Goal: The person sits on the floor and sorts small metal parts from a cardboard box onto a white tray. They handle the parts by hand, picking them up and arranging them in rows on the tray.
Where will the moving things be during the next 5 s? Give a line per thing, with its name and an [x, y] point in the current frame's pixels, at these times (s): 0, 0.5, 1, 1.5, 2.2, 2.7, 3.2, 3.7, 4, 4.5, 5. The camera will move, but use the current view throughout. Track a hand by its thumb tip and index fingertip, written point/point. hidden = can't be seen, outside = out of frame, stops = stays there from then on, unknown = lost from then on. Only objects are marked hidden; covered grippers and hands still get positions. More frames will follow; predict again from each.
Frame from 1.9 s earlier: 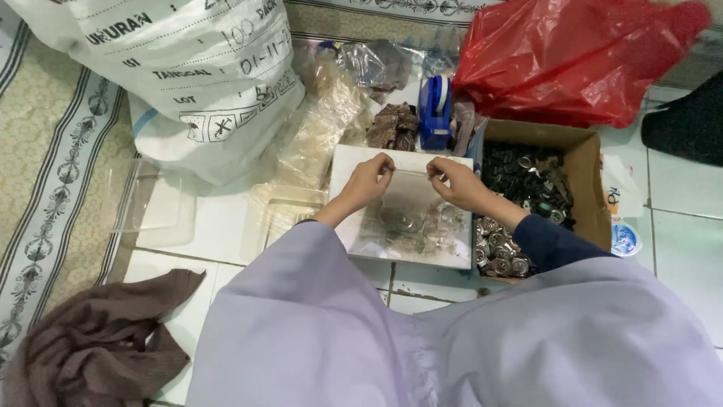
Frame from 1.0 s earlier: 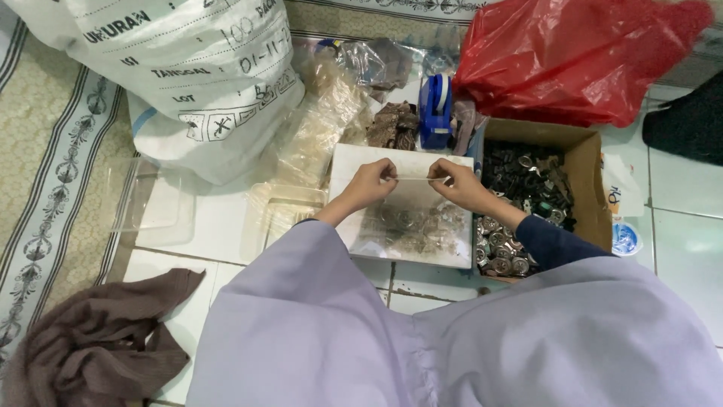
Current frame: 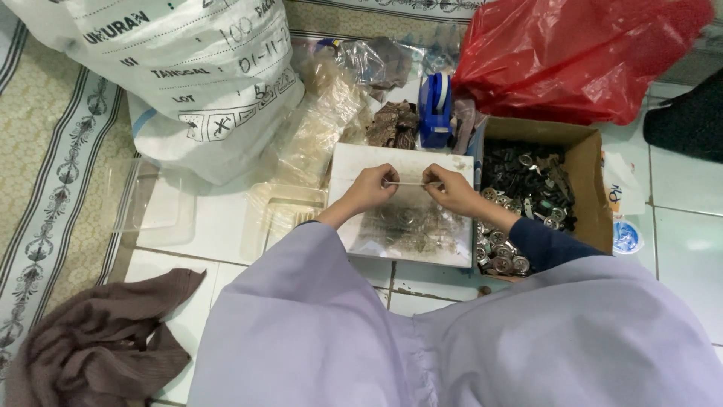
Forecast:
small clear plastic pouch with dark contents: [410, 206] [408, 208] [407, 207] [407, 206] [405, 203] [405, 191] [410, 191] [409, 194] [408, 191] [411, 196] [411, 190]
left hand: [396, 188]/[397, 182] [398, 195]/[399, 189] [395, 194]/[397, 188] [395, 192]/[399, 181] [388, 189]/[392, 185] [398, 183]/[400, 166] [401, 176]/[406, 181] [405, 177]/[408, 184] [404, 179]/[405, 182] [415, 183]/[414, 182] [410, 179]/[410, 179]

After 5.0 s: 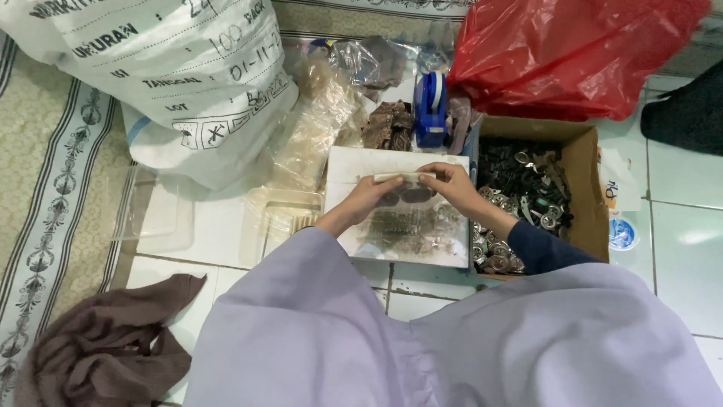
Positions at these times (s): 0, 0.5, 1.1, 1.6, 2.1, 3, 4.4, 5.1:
small clear plastic pouch with dark contents: [408, 189] [408, 189] [406, 196] [416, 202] [419, 188] [412, 195] [417, 195] [386, 171]
left hand: [406, 179]/[406, 178] [418, 181]/[415, 182] [411, 184]/[407, 186] [417, 190]/[415, 197] [406, 177]/[406, 182] [407, 185]/[407, 188] [421, 181]/[417, 186] [388, 160]/[386, 168]
right hand: [416, 178]/[413, 172] [416, 173]/[411, 170] [451, 129]/[454, 127] [442, 124]/[446, 124] [443, 119]/[445, 121] [445, 129]/[448, 132] [445, 143]/[445, 146] [400, 164]/[398, 155]

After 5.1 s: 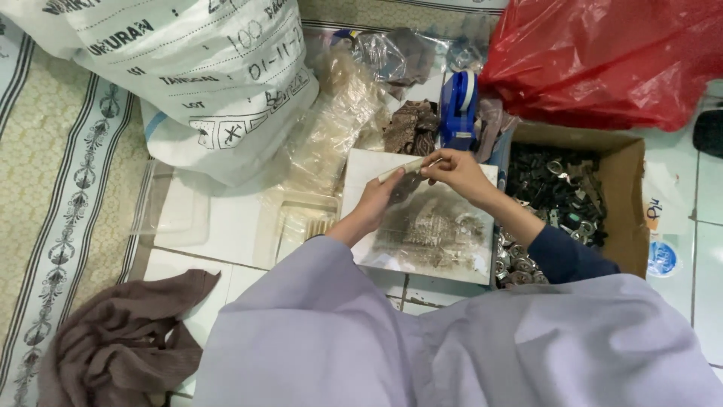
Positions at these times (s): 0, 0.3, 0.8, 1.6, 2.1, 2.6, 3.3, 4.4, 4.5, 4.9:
small clear plastic pouch with dark contents: [406, 179] [406, 180] [413, 175] [384, 181] [320, 202] [310, 232] [315, 232] hidden hidden hidden
brown patterned rag: [412, 128] [412, 128] [412, 128] [412, 128] [412, 128] [412, 128] [412, 128] [412, 109] [414, 112] [417, 116]
left hand: [408, 168]/[406, 174] [410, 167]/[409, 174] [409, 164]/[416, 168] [389, 173]/[389, 171] [321, 205]/[322, 193] [305, 238]/[303, 238] [309, 243]/[303, 234] [411, 136]/[404, 128] [415, 134]/[406, 125] [411, 140]/[401, 133]
right hand: [420, 172]/[419, 161] [415, 171]/[413, 163] [416, 167]/[431, 163] [388, 174]/[386, 171] [330, 195]/[324, 190] [309, 222]/[304, 222] [319, 221]/[306, 217] [419, 126]/[422, 121] [415, 128]/[420, 123] [412, 139]/[417, 134]

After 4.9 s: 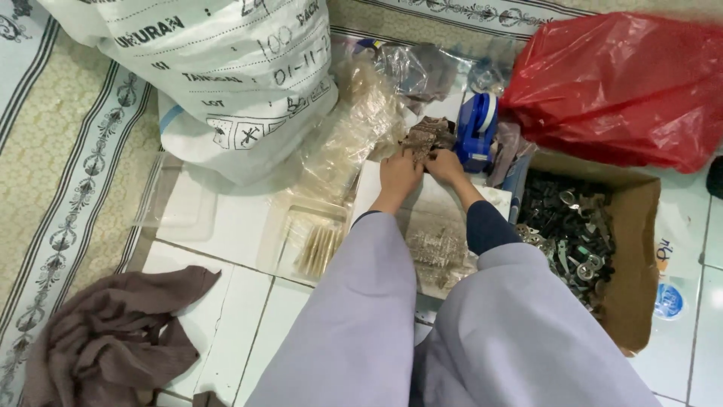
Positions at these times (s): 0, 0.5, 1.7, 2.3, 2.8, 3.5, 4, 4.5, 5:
brown patterned rag: [428, 138] [424, 157] [469, 218] [470, 222] [452, 227] [459, 258] [446, 234] [457, 242] [447, 231]
left hand: [421, 162]/[411, 154] [422, 156]/[423, 154] [419, 193]/[402, 196] [453, 200]/[433, 201] [430, 204]/[449, 212] [475, 230]/[475, 241] [440, 199]/[445, 200] [470, 211]/[475, 209] [454, 190]/[467, 199]
right hand: [421, 160]/[426, 155] [432, 148]/[430, 132] [527, 214]/[515, 197] [498, 223]/[496, 202] [571, 185]/[518, 181] [553, 211]/[484, 201] [584, 199]/[518, 188] [554, 205]/[491, 197] [564, 202]/[506, 193]

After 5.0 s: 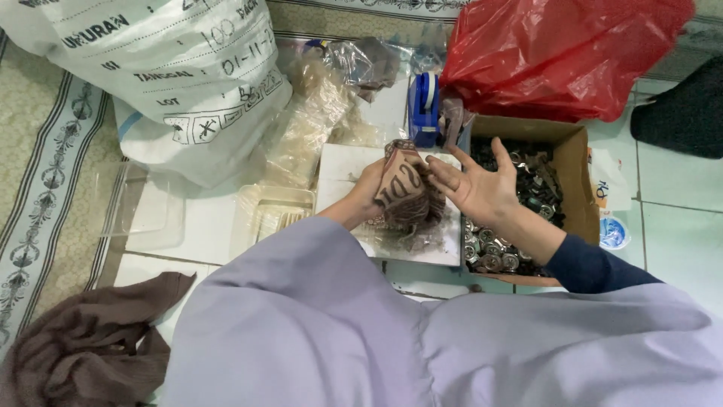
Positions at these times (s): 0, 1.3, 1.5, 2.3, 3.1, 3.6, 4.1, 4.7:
brown patterned rag: [407, 189] [416, 194] [414, 196] [417, 199] [417, 202] [413, 199] [416, 198] [424, 209]
left hand: [406, 148]/[420, 158] [426, 166]/[429, 159] [417, 168]/[426, 167] [422, 176]/[430, 174] [420, 168]/[427, 168] [421, 169]/[435, 176] [419, 170]/[431, 182] [434, 181]/[437, 184]
right hand: [497, 140]/[453, 148] [492, 141]/[433, 149] [487, 145]/[428, 155] [485, 150]/[433, 159] [470, 154]/[420, 175] [453, 161]/[412, 175] [450, 165]/[417, 173] [436, 185]/[440, 183]

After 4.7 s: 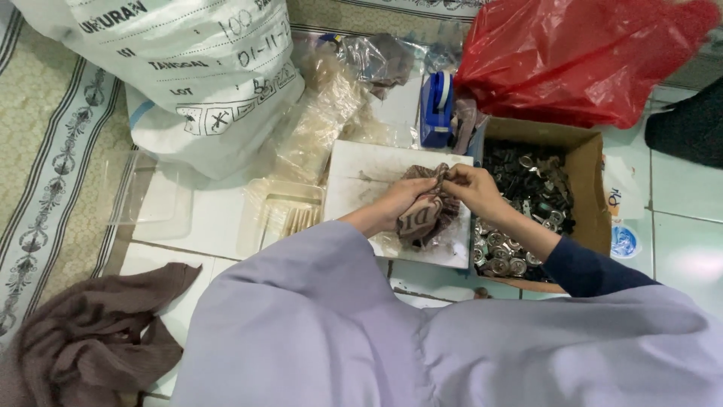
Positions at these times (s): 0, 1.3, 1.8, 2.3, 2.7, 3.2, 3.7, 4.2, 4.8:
brown patterned rag: [426, 208] [430, 202] [441, 192] [439, 197] [435, 200] [445, 191] [441, 198] stops
left hand: [438, 180]/[440, 183] [425, 160]/[421, 156] [421, 165]/[423, 155] [409, 145]/[430, 147] [410, 151]/[430, 149] [398, 150]/[437, 159] [397, 152]/[440, 175] [394, 149]/[436, 168] [418, 167]/[430, 179]
right hand: [439, 184]/[443, 183] [446, 193]/[432, 191] [450, 168]/[434, 162] [440, 164]/[427, 183] [426, 164]/[431, 194] [430, 168]/[430, 176] [417, 170]/[417, 195] [439, 178]/[435, 176] [443, 164]/[432, 174]

